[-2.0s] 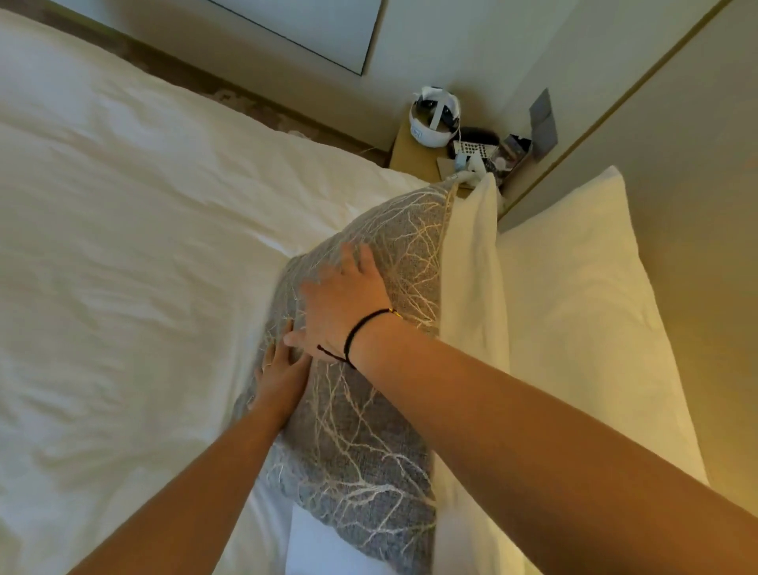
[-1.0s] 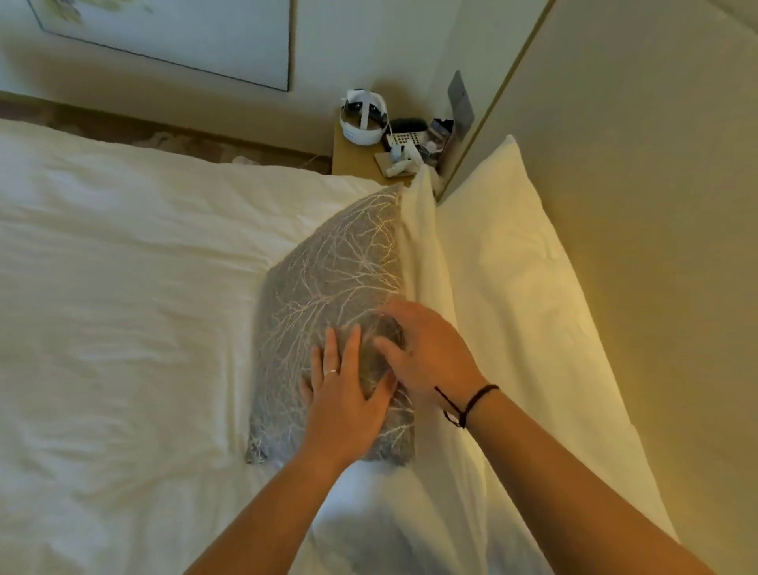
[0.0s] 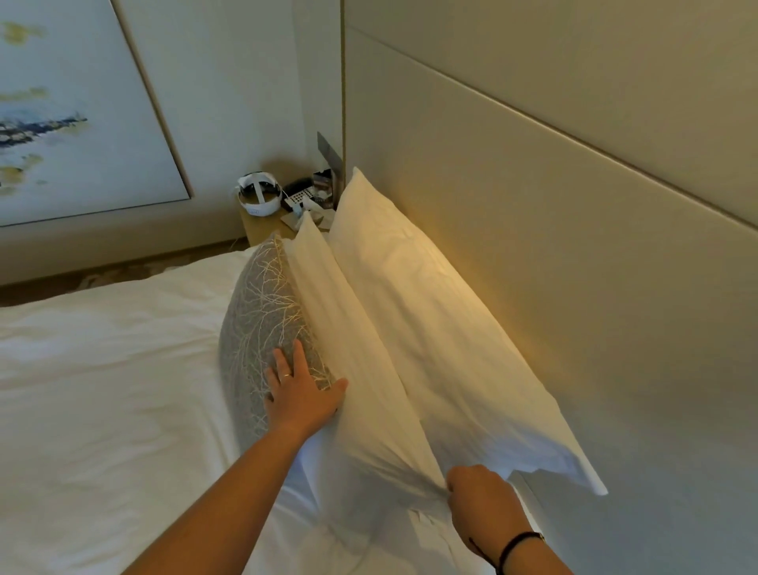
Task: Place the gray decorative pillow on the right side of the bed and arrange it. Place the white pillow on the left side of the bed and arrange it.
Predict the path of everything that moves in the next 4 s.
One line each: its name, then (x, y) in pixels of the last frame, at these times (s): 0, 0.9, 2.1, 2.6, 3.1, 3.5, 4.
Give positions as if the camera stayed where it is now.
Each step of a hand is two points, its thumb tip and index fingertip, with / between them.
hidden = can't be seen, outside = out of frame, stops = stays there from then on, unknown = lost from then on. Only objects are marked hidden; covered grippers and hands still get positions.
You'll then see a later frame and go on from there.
small white pillow: (361, 385) (351, 354) (351, 354) (351, 354) (351, 354) hidden hidden
large white pillow: (450, 344) (437, 342) (448, 323) (456, 345) (506, 458) hidden hidden
left hand: (345, 378)/(292, 341) (423, 377)/(416, 355) (544, 378)/(529, 371) (594, 523)/(583, 496) outside unknown
right hand: (457, 490)/(459, 502) (556, 398)/(550, 394) (593, 460)/(576, 447) (613, 557)/(604, 530) outside unknown

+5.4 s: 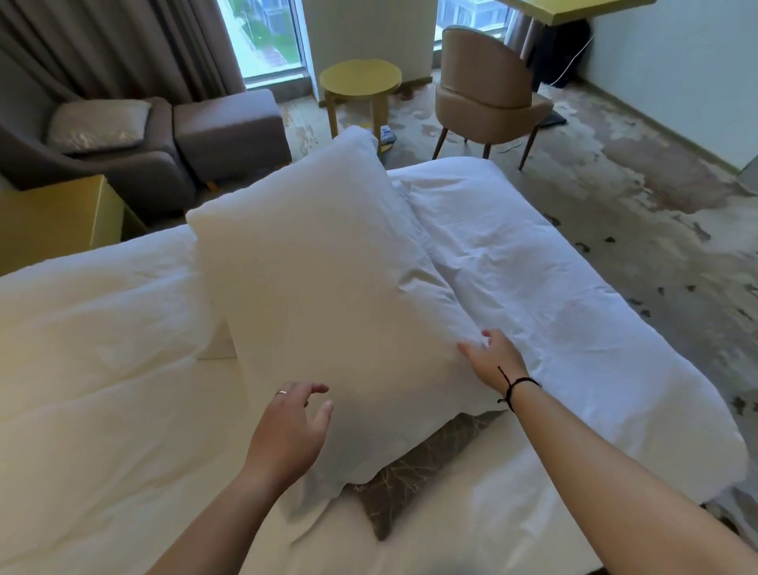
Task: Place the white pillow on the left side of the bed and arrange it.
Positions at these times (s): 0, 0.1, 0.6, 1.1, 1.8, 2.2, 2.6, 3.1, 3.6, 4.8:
large white pillow: (338, 314) (335, 313) (331, 316) (424, 344) (445, 359) (416, 367) (414, 378) (382, 371) (125, 447) outside
left hand: (329, 402)/(329, 389) (347, 398)/(346, 383) (355, 382)/(352, 367) (414, 256)/(405, 248) (473, 325)/(473, 257) (453, 297)/(444, 260) (419, 300)/(441, 237) (329, 259)/(295, 273) outside outside
right hand: (459, 340)/(481, 334) (457, 337)/(476, 340) (441, 334)/(455, 352) (542, 249)/(628, 267) (530, 291)/(558, 282) (480, 281)/(487, 292) (501, 306)/(512, 328) (446, 280)/(462, 300) outside outside

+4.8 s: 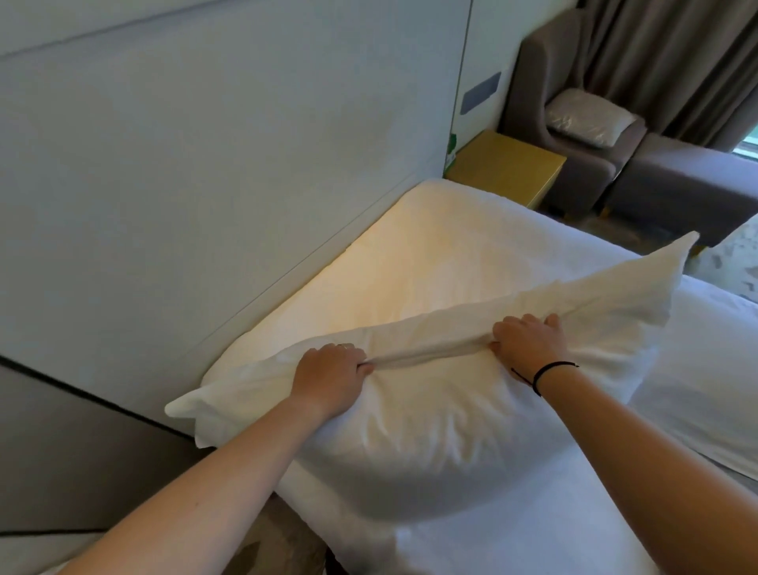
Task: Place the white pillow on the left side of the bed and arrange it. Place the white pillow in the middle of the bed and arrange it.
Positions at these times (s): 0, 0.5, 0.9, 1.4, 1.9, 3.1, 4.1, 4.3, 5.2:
large white pillow: (438, 409) (441, 397) (398, 312) (370, 235) (358, 238) (335, 241) stops
small white pillow: outside outside outside outside outside outside outside outside (584, 423)
left hand: (369, 358)/(358, 374) (363, 349)/(345, 358) (305, 209)/(289, 229) (278, 244)/(265, 252) (246, 181)/(239, 193) (508, 380)/(506, 375) (501, 378)/(505, 373) (545, 369)/(550, 341) (451, 370)/(449, 367)
right hand: (498, 334)/(502, 343) (490, 300)/(489, 312) (421, 148)/(426, 163) (285, 227)/(318, 212) (288, 223)/(335, 222) (565, 446)/(582, 436) (644, 372)/(644, 380) (651, 352)/(655, 364) (613, 442)/(614, 405)

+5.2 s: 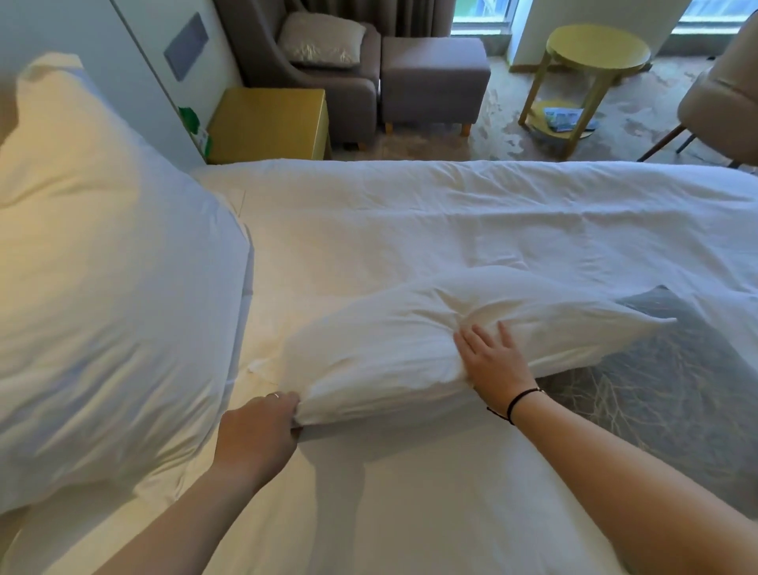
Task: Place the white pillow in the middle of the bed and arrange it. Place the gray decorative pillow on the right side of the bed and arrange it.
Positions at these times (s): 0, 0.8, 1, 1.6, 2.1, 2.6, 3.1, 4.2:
small white pillow: (456, 344) (333, 282) (279, 323) (261, 337) (255, 333) (240, 326) stops
gray branch-patterned cushion: (669, 397) (669, 397) (669, 397) (669, 397) (669, 397) (669, 397) (702, 421) (694, 459)
left hand: (292, 420)/(286, 421) (174, 223)/(167, 198) (138, 329)/(141, 317) (47, 416)/(63, 444) (60, 463)/(63, 452) (260, 439)/(267, 427) (482, 469)/(482, 462) (553, 410)/(514, 432)
right hand: (478, 370)/(463, 333) (255, 175)/(277, 189) (207, 215)/(220, 227) (157, 341)/(183, 315) (153, 414)/(181, 359) (345, 467)/(369, 427) (622, 522)/(661, 489) (511, 456)/(507, 452)

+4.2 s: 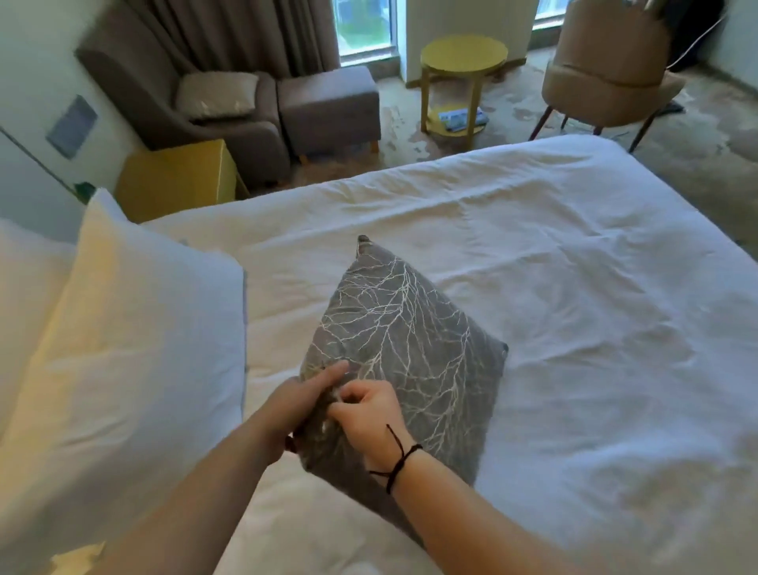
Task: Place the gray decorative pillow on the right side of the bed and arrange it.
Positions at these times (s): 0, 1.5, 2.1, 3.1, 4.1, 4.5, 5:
large white pillow: (26, 302) (26, 302) (26, 302) outside outside outside outside
small white pillow: (136, 368) (136, 368) (133, 388) (84, 365) stops
gray branch-patterned cushion: (409, 373) (133, 338) (136, 332) (162, 329) stops
left hand: (349, 369)/(342, 398) (19, 383)/(38, 357) outside/(4, 515) outside outside outside outside
right hand: (330, 417)/(328, 415) (64, 330)/(90, 314) (26, 410)/(63, 357) outside outside outside outside

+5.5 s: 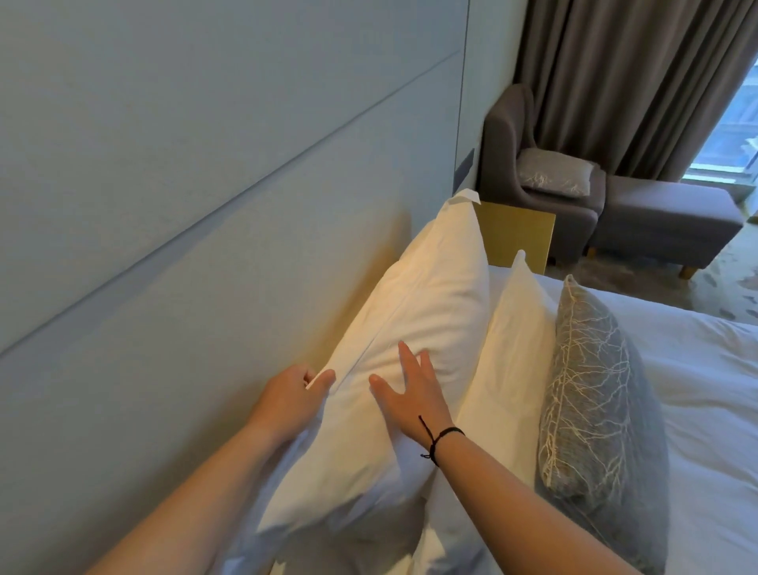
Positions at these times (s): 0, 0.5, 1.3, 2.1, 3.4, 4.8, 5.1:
large white pillow: (385, 373) (382, 377) (419, 337) (421, 314) (390, 359) (384, 374) (384, 374)
small white pillow: (503, 403) (503, 403) (503, 403) (503, 403) (503, 403) (500, 426) (495, 435)
left hand: (328, 370)/(309, 395) (279, 422)/(262, 439) (399, 306)/(396, 287) (431, 183)/(424, 179) (370, 309)/(378, 297) (471, 408)/(467, 424) (462, 425)/(456, 449)
right hand: (373, 376)/(402, 342) (344, 356)/(351, 359) (440, 299)/(455, 287) (442, 312)/(463, 294) (431, 418)/(462, 389) (508, 510)/(538, 493) (506, 497)/(533, 483)

